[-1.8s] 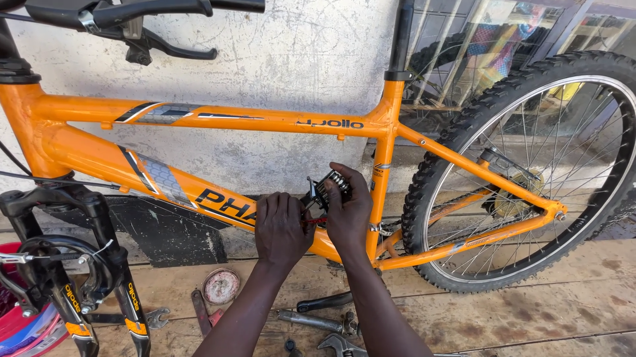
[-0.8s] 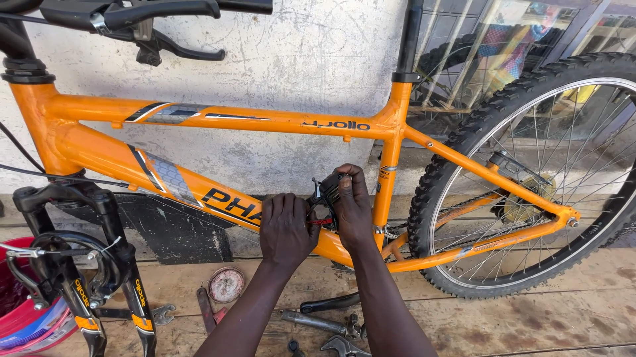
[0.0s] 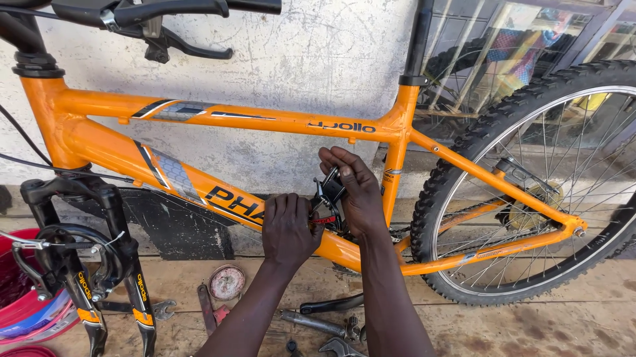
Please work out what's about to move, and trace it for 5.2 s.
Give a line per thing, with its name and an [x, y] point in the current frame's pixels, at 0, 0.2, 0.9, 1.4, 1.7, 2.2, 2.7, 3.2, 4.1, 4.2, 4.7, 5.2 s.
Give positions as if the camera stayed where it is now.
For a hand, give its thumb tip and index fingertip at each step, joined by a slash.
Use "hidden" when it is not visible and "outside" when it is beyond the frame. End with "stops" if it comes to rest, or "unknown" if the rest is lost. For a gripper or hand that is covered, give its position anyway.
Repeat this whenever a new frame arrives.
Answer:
black folding bike multi-tool: [334, 184] [337, 184] [347, 181] [346, 180] [349, 187] [331, 183] [335, 176] [340, 178] [345, 186] [343, 180] [336, 180] [333, 182]
left hand: [314, 215]/[307, 213] [314, 213]/[307, 213] [314, 215]/[306, 214] [306, 228]/[300, 209] [288, 208]/[291, 204] [291, 205]/[290, 206] [298, 211]/[297, 209] [306, 209]/[311, 206] [309, 212]/[315, 211] stops
right hand: [342, 165]/[334, 147] [356, 160]/[347, 147] [337, 172]/[349, 167] [324, 173]/[356, 163] [329, 175]/[354, 173] [338, 173]/[339, 165] [325, 166]/[334, 166] [326, 168]/[352, 161] [333, 174]/[356, 171] [329, 169]/[355, 165] [330, 165]/[338, 169] [346, 172]/[342, 166]

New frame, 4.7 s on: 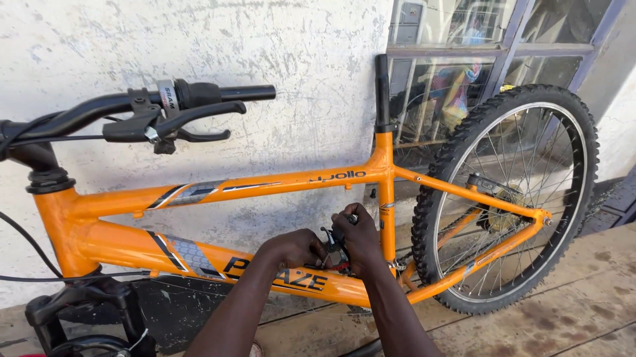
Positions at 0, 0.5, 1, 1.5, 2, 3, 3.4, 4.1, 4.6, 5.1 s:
black folding bike multi-tool: [344, 226] [341, 228] [345, 218] [343, 225] [345, 230] [398, 273] [406, 271] [399, 279] [416, 271] [395, 239]
right hand: [335, 213]/[343, 215] [351, 216]/[345, 212] [325, 213]/[337, 206] [346, 219]/[341, 209] [341, 208]/[345, 207] [414, 243]/[400, 244] [406, 258]/[415, 253] [401, 266]/[408, 260] [433, 253]/[427, 251] [388, 240]/[404, 229]

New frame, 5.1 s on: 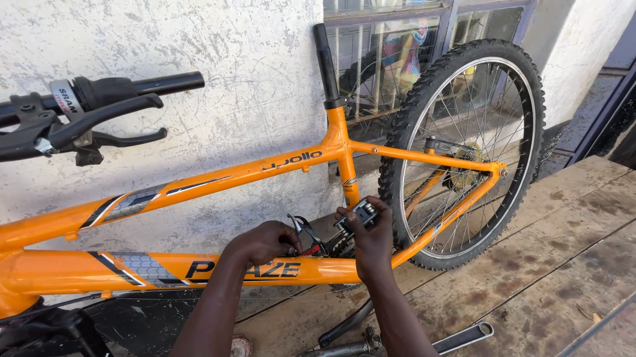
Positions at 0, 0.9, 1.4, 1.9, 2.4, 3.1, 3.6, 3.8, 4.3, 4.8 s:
black folding bike multi-tool: [359, 215] [337, 215] [340, 219] [346, 223] [365, 224] [382, 256] [379, 256] [361, 244] [331, 271] [328, 275]
left hand: [295, 248]/[302, 250] [294, 249]/[301, 249] [294, 249]/[298, 249] [296, 249]/[297, 250] [291, 247]/[292, 252] [295, 248]/[295, 254] [295, 234]/[294, 237] [297, 235]/[291, 235] [293, 237]/[294, 241] [295, 228]/[293, 240]
right hand: [352, 218]/[367, 204] [328, 219]/[341, 199] [332, 221]/[344, 202] [339, 225]/[354, 207] [355, 224]/[373, 208] [378, 253]/[395, 240] [374, 251]/[391, 237] [345, 236]/[351, 225] [317, 273]/[322, 245] [317, 279]/[314, 247]

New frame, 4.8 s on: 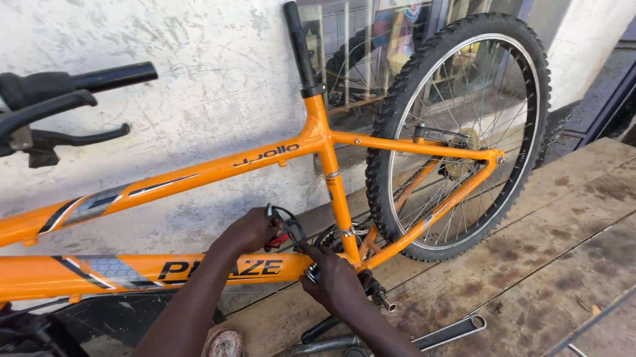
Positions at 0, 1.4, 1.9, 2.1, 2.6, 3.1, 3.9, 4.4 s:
black folding bike multi-tool: [314, 273] [321, 207] [329, 204] [335, 205] [306, 206] [309, 210] [308, 220] [310, 208]
right hand: [302, 277]/[300, 244] [307, 211]/[322, 189] [308, 210]/[322, 190] [323, 201]/[331, 180] [296, 211]/[295, 191] [298, 213]/[297, 195] [321, 198]/[302, 198] [301, 205]/[308, 200]

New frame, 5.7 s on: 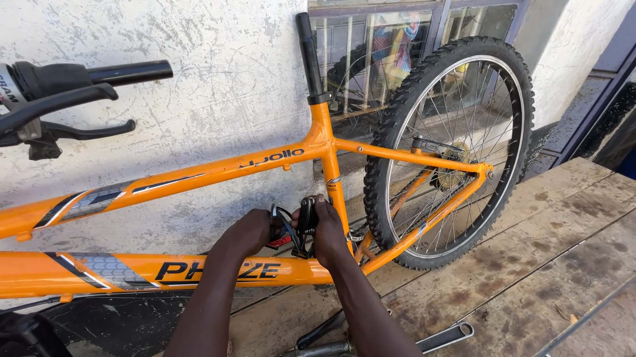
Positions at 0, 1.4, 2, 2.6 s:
left hand: [274, 232]/[269, 231] [270, 234]/[267, 232] [273, 227]/[268, 229] [275, 218]/[264, 231]
right hand: [322, 196]/[304, 202] [297, 211]/[303, 203] [293, 214]/[298, 207] [335, 192]/[305, 190]

